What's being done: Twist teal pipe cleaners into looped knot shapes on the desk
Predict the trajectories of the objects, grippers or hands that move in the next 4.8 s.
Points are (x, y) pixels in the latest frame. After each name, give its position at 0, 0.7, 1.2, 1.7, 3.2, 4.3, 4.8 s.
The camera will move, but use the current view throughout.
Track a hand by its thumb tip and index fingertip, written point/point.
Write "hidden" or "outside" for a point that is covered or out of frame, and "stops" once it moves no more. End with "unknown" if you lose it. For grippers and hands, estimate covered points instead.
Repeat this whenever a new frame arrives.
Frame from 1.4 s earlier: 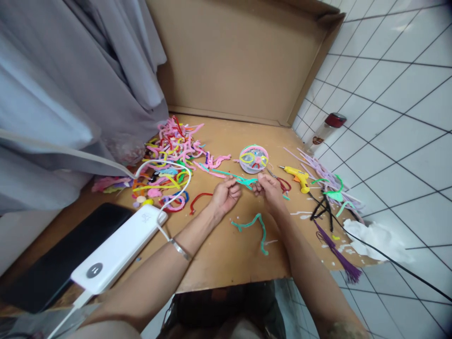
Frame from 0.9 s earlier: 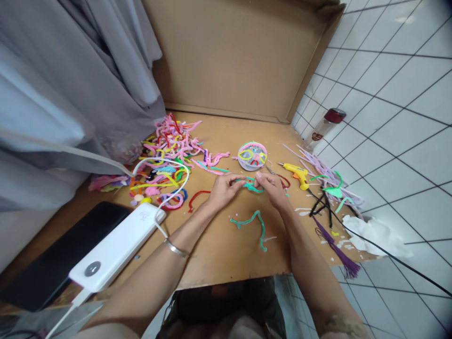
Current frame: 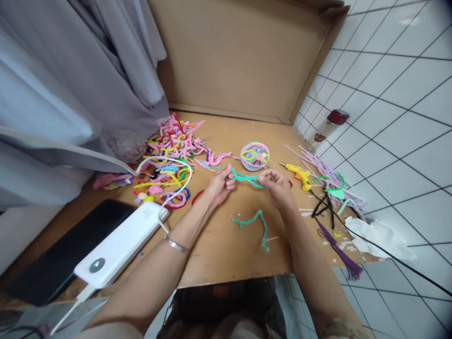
left hand: (237, 161)/(229, 175) (238, 168)/(233, 177) (245, 167)/(236, 180) (248, 170)/(238, 181) (210, 150)/(215, 159) (196, 149)/(198, 155) (198, 150)/(198, 154)
right hand: (257, 177)/(263, 178) (269, 168)/(267, 170) (249, 181)/(246, 183) (259, 177)/(258, 179) (267, 178)/(267, 186) (280, 187)/(278, 191) (281, 187)/(279, 192)

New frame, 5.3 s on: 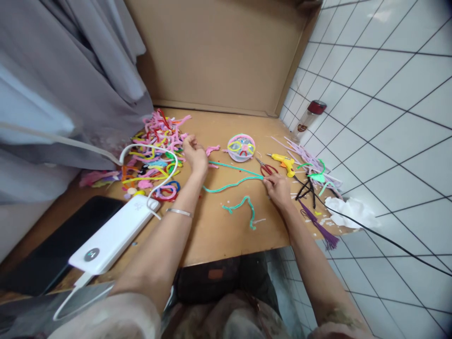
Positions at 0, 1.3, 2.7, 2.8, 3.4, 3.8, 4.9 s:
long teal pipe cleaner: (237, 183) (240, 166) stops
left hand: (202, 142)/(196, 137) (202, 153)/(202, 156) (233, 161)/(234, 161) (233, 163)/(235, 162) (230, 165)/(234, 162) (232, 165)/(234, 170) (233, 164)/(236, 167)
right hand: (264, 179)/(261, 181) (277, 177)/(275, 181) (246, 162)/(243, 164) (248, 162)/(245, 165) (251, 166)/(250, 167) (249, 166)/(250, 167) (247, 165)/(248, 166)

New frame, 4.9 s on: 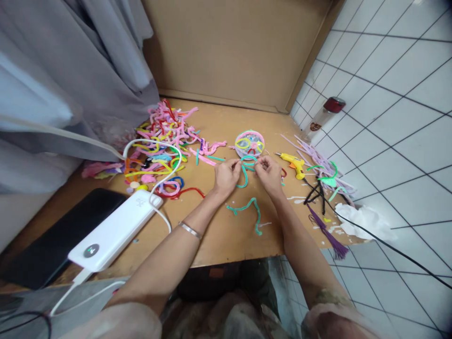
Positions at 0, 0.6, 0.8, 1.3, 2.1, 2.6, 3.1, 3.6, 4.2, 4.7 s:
left hand: (241, 163)/(244, 166) (235, 159)/(236, 162) (235, 159)/(237, 163) (234, 158)/(236, 164) (238, 159)/(243, 161) (239, 159)/(243, 161) (237, 159)/(240, 162) (238, 160)/(240, 170) (238, 161)/(244, 159) (239, 157)/(243, 155)

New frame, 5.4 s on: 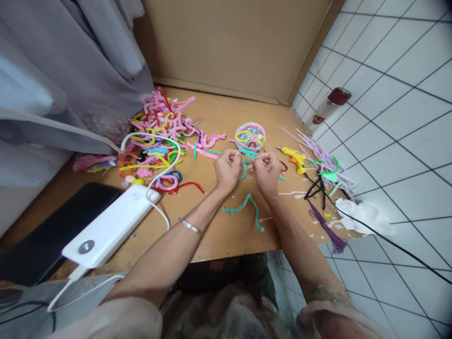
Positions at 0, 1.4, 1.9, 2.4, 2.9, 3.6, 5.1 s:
long teal pipe cleaner: (246, 160) (245, 161) (245, 161) (245, 161) (250, 159) (251, 163) (250, 169)
left hand: (240, 152)/(240, 158) (235, 150)/(236, 158) (237, 151)/(238, 158) (236, 151)/(238, 157) (242, 148)/(241, 157) (253, 158)/(245, 165) (251, 164)/(241, 173)
right hand: (256, 157)/(258, 160) (251, 162)/(255, 164) (250, 161)/(255, 164) (250, 160)/(255, 162) (247, 159)/(249, 163) (254, 155)/(252, 152) (252, 158)/(248, 161)

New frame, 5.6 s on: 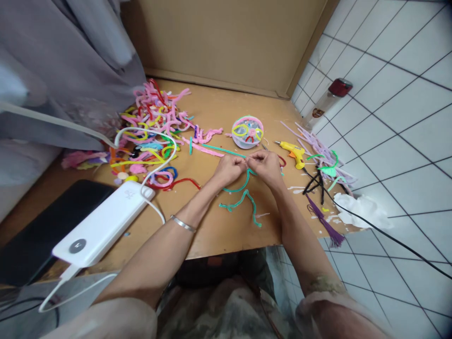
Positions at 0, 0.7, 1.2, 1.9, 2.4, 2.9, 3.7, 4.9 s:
long teal pipe cleaner: (249, 171) (249, 171) (247, 165) (249, 167) (249, 166) (250, 165) (244, 154) (248, 152)
left hand: (245, 166)/(239, 173) (246, 167)/(238, 173) (250, 165)/(240, 169) (251, 166)/(245, 168) (253, 164)/(244, 166) (250, 165)/(244, 168) (242, 151)/(239, 155) (246, 156)/(242, 160)

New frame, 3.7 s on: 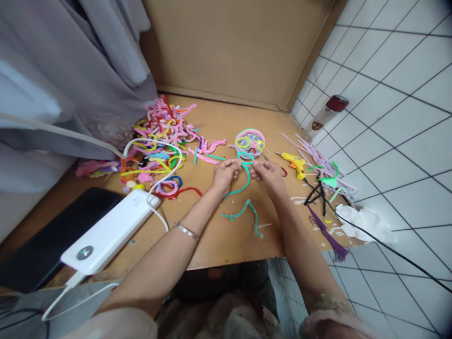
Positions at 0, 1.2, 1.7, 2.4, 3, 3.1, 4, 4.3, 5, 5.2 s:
right hand: (249, 160)/(252, 168) (246, 161)/(252, 171) (246, 162)/(252, 171) (243, 170)/(247, 176) (245, 168)/(250, 173) (245, 168)/(250, 172) (246, 163)/(251, 170) (256, 158)/(257, 162) stops

